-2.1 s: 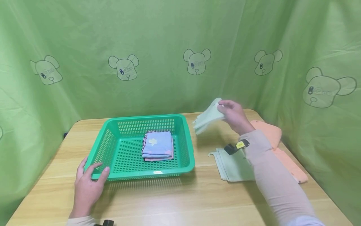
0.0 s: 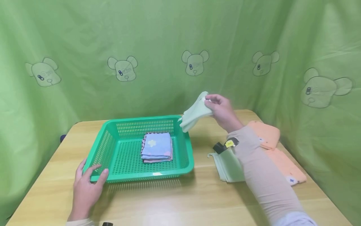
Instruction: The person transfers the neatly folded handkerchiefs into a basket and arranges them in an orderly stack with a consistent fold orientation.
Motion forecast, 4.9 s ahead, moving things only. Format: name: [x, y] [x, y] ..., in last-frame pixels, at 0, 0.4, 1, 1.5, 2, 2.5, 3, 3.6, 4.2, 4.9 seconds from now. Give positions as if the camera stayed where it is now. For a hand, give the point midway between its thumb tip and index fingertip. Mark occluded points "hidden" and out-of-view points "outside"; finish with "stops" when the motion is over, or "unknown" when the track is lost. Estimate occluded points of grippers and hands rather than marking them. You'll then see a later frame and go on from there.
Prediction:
light green folded handkerchief: [196, 112] [193, 112] [188, 113] [183, 115] [179, 117] [176, 119] [172, 121] [166, 122] [159, 125] [154, 129]
right hand: [214, 99] [210, 100] [205, 101] [200, 103] [196, 105] [193, 107] [188, 109] [182, 110] [176, 113] [170, 119]

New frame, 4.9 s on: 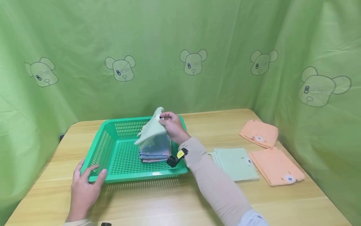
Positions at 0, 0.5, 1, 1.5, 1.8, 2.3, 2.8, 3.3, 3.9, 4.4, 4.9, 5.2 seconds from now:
light green folded handkerchief: [152, 129] [149, 131] [149, 139] [143, 131] [150, 141] [150, 144] [151, 144] stops
right hand: [168, 118] [166, 121] [164, 129] [161, 127] [168, 133] [164, 135] [167, 133] [168, 132] [170, 131] [171, 129] [171, 127] [175, 121]

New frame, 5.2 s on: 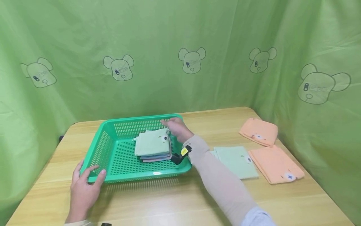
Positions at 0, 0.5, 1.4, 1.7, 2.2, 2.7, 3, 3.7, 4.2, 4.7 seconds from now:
orange folded handkerchief: [259, 131] [259, 131] [259, 131] [259, 131] [259, 131] [259, 131] [259, 131] [253, 131] [251, 131] [248, 130]
right hand: [174, 121] [182, 111] [222, 108] [240, 110] [262, 117] [273, 128] [274, 134] [278, 137] [273, 135] [270, 130]

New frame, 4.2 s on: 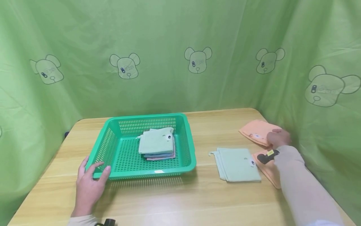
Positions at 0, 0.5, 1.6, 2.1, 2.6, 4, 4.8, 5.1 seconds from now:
orange folded handkerchief: [259, 132] [256, 130] [251, 127] [249, 126] [247, 124] [240, 118] [237, 117] [235, 115]
right hand: [279, 137] [275, 132] [268, 123] [266, 120] [263, 118] [256, 113] [252, 111] [249, 109]

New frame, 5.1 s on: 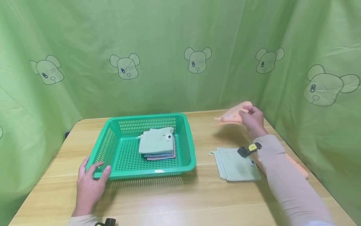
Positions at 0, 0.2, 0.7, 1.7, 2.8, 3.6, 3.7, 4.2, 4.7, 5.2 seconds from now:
orange folded handkerchief: [234, 114] [232, 114] [230, 111] [224, 107] [213, 104] [204, 104] [203, 104] [197, 105] [191, 107] [184, 108]
right hand: [249, 109] [247, 109] [246, 107] [240, 103] [229, 100] [220, 100] [219, 100] [214, 101] [207, 103] [200, 102]

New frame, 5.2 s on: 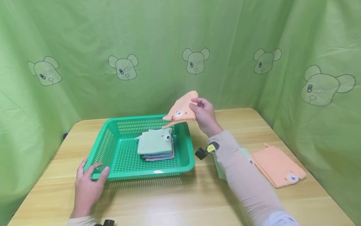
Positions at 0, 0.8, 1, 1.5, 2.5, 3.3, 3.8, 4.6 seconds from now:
orange folded handkerchief: [182, 108] [172, 111] [169, 112] [163, 116] [155, 122] [152, 132] [153, 136] [155, 139]
right hand: [199, 103] [189, 105] [186, 106] [180, 109] [171, 116] [167, 124] [169, 129] [173, 135]

